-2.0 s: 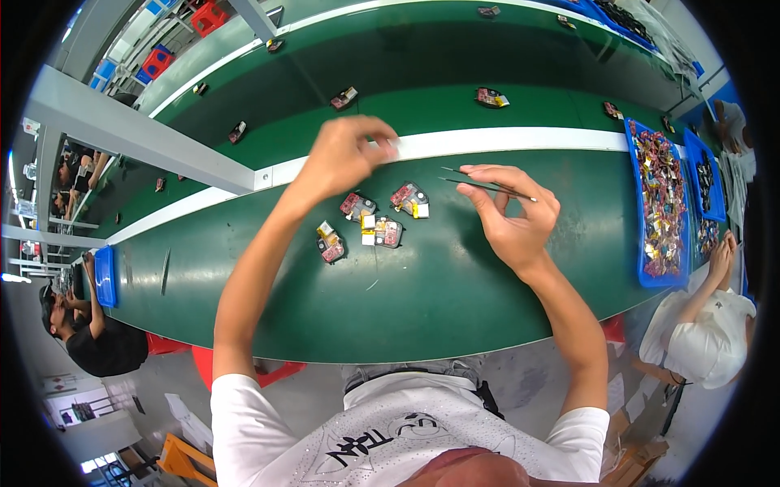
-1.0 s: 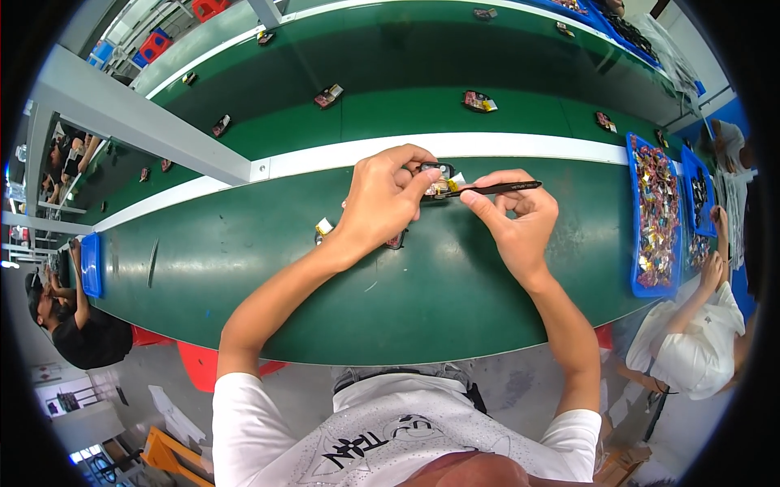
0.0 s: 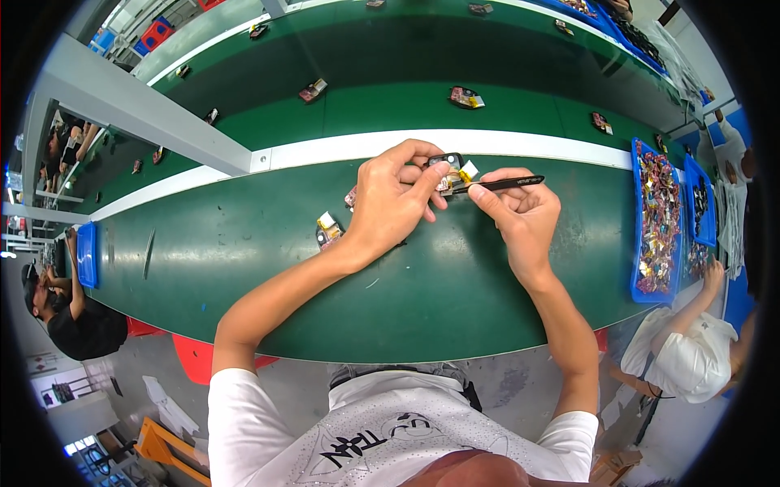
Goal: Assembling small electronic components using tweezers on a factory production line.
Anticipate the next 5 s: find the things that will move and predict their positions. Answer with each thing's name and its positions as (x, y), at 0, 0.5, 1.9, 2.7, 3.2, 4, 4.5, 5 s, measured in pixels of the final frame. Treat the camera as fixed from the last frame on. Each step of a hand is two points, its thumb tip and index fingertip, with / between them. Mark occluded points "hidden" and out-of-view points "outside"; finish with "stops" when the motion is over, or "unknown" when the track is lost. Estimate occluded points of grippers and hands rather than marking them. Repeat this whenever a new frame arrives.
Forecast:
black tweezers: (495, 185) (504, 184) (527, 183) (534, 185) (532, 189) (537, 190) stops
small black electronic module with battery: (452, 174) (464, 174) (480, 181) (498, 180) (501, 181) (509, 181) (516, 183) (516, 182)
left hand: (445, 167)/(444, 162) (454, 170)/(457, 157) (465, 179)/(472, 164) (472, 168)/(486, 165) (480, 168)/(490, 167) (485, 169)/(497, 168) (492, 174)/(501, 170) (495, 173)/(500, 171)
right hand: (475, 189)/(484, 180) (486, 188)/(493, 179) (505, 186)/(513, 179) (512, 187)/(521, 181) (510, 191)/(518, 183) (514, 193)/(523, 185) stops

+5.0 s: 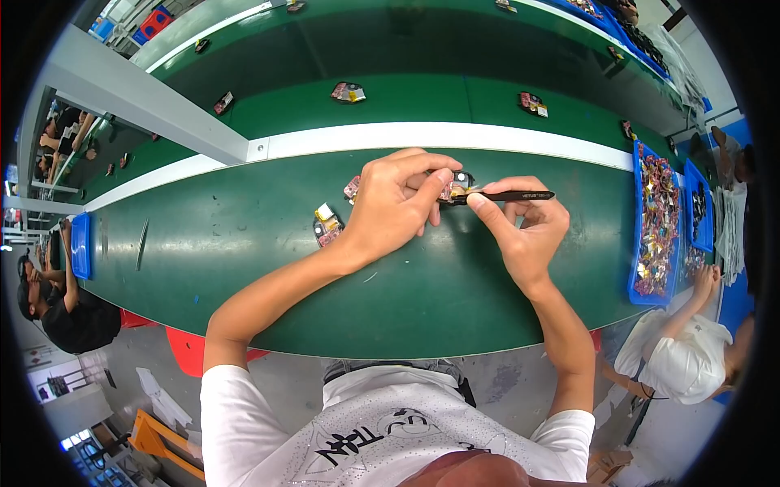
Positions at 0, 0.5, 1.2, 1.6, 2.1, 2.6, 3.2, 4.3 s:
black tweezers: (503, 196) (502, 206) (501, 207) (505, 214) (507, 203) (511, 203) (508, 204) (510, 182)
small black electronic module with battery: (457, 186) (456, 175) (469, 178) (463, 169) (480, 174) (488, 174) (484, 175) (392, 72)
small black electronic module with battery: (533, 105) (533, 105) (533, 105) (533, 105) (533, 105) (533, 105) (533, 105) (461, 96)
left hand: (446, 172)/(456, 169) (440, 159)/(451, 155) (451, 165)/(460, 163) (445, 154)/(453, 154) (458, 160)/(468, 158) (471, 177)/(476, 161) (461, 178)/(464, 163) (446, 88)/(437, 88)
right hand: (477, 198)/(488, 190) (475, 202)/(489, 194) (476, 202)/(489, 196) (480, 205)/(495, 202) (483, 199)/(497, 193) (487, 198)/(500, 195) (481, 199)/(492, 195) (490, 180)/(501, 173)

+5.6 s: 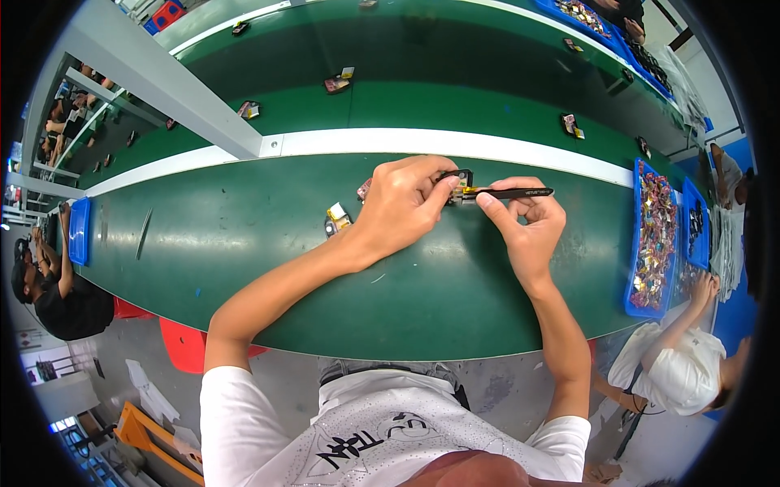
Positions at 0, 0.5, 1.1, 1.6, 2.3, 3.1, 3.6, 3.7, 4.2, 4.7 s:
black tweezers: (505, 192) (502, 194) (504, 192) (514, 203) (507, 210) (496, 216) (492, 220) (488, 222) (499, 201) (490, 204)
small black electronic module with battery: (459, 186) (460, 186) (462, 188) (468, 193) (459, 188) (449, 191) (448, 191) (447, 190) (422, 119) (298, 86)
left hand: (452, 182)/(452, 172) (451, 181)/(452, 170) (456, 183)/(458, 169) (461, 178)/(464, 179) (456, 177)/(460, 174) (449, 178)/(454, 176) (453, 194)/(454, 176) (450, 193)/(452, 176) (407, 120)/(404, 113) (458, 75)/(451, 69)
right hand: (484, 198)/(495, 188) (482, 198)/(493, 188) (485, 196)/(491, 187) (486, 201)/(497, 197) (479, 206)/(493, 204) (469, 211)/(481, 205) (469, 213)/(478, 211) (467, 215)/(475, 213) (472, 197)/(483, 193) (468, 202)/(479, 195)

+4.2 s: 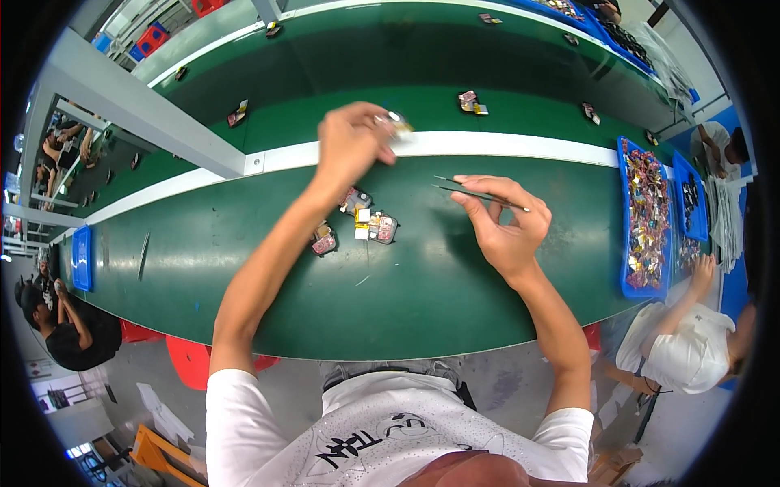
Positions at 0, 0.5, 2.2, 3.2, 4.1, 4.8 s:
small black electronic module with battery: (394, 124) (223, 122) stops
small black electronic module with battery: (472, 103) (472, 103) (435, 180) stops
left hand: (389, 126)/(386, 119) (435, 77)/(428, 71) (424, 172)/(420, 175) (424, 178)/(424, 173) (424, 168)/(435, 163) (422, 170)/(437, 171)

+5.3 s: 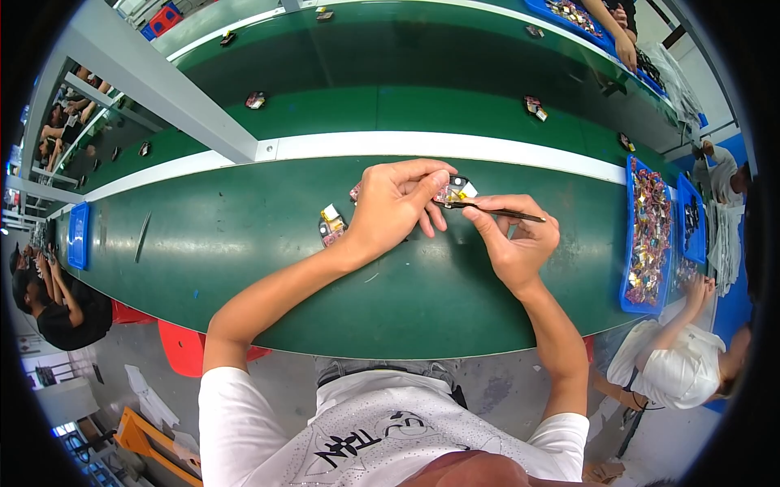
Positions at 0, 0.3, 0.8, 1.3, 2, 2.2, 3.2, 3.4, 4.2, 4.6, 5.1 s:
black tweezers: (496, 211) (497, 213) (491, 218) (493, 217) (487, 217) (486, 218) (495, 195) (492, 196) (502, 194) (512, 199) (492, 223)
small black electronic module with battery: (455, 190) (457, 188) (451, 186) (452, 186) (456, 191) (453, 187) (346, 88) stops
small black electronic module with battery: (535, 107) (535, 107) (535, 107) (535, 107) (535, 107) (535, 107) (535, 107) (535, 107) (450, 136) (436, 162) (460, 170)
left hand: (444, 174)/(453, 174) (447, 174)/(454, 172) (439, 170)/(448, 168) (439, 171)/(448, 169) (446, 180)/(451, 177) (449, 189)/(451, 181) (399, 107)/(398, 103) (443, 81)/(440, 77) (440, 114)/(432, 117) (429, 146)/(426, 147) (442, 162)/(439, 159)
right hand: (470, 206)/(482, 204) (471, 207)/(483, 204) (467, 214)/(481, 208) (466, 212)/(480, 207) (464, 213)/(476, 210) (465, 213)/(474, 213) (473, 194)/(484, 185) (469, 195)/(480, 186) (477, 194)/(488, 186) (487, 192)/(497, 188) (472, 210)/(483, 210)

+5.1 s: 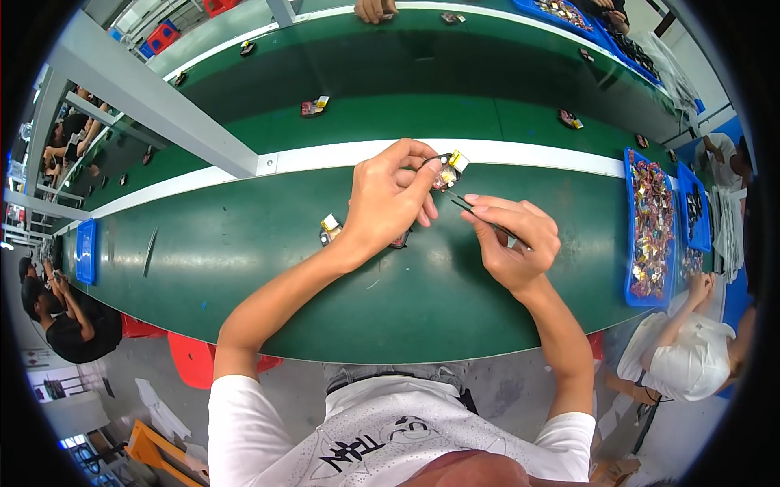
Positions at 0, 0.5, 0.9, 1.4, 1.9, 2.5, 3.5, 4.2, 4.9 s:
black tweezers: (490, 222) (486, 227) (484, 229) (501, 210) (498, 191) (506, 199) (496, 193) (496, 190) (503, 210)
small black electronic module with battery: (448, 169) (449, 173) (449, 174) (455, 170) (484, 173) (452, 171) (455, 184) (455, 181) (459, 194)
left hand: (439, 166)/(436, 163) (439, 168)/(436, 167) (439, 168)/(437, 169) (439, 170)/(438, 164) (438, 178)/(441, 161) (440, 169)/(437, 155) (446, 181)/(447, 168) (442, 180)/(442, 165) (446, 178)/(452, 180)
right hand: (471, 210)/(480, 209) (473, 212)/(474, 212) (476, 216)/(472, 214) (481, 205)/(488, 202) (479, 197)/(485, 188) (481, 201)/(490, 195) (478, 197)/(485, 187) (478, 195)/(484, 187) (474, 208)/(485, 203)

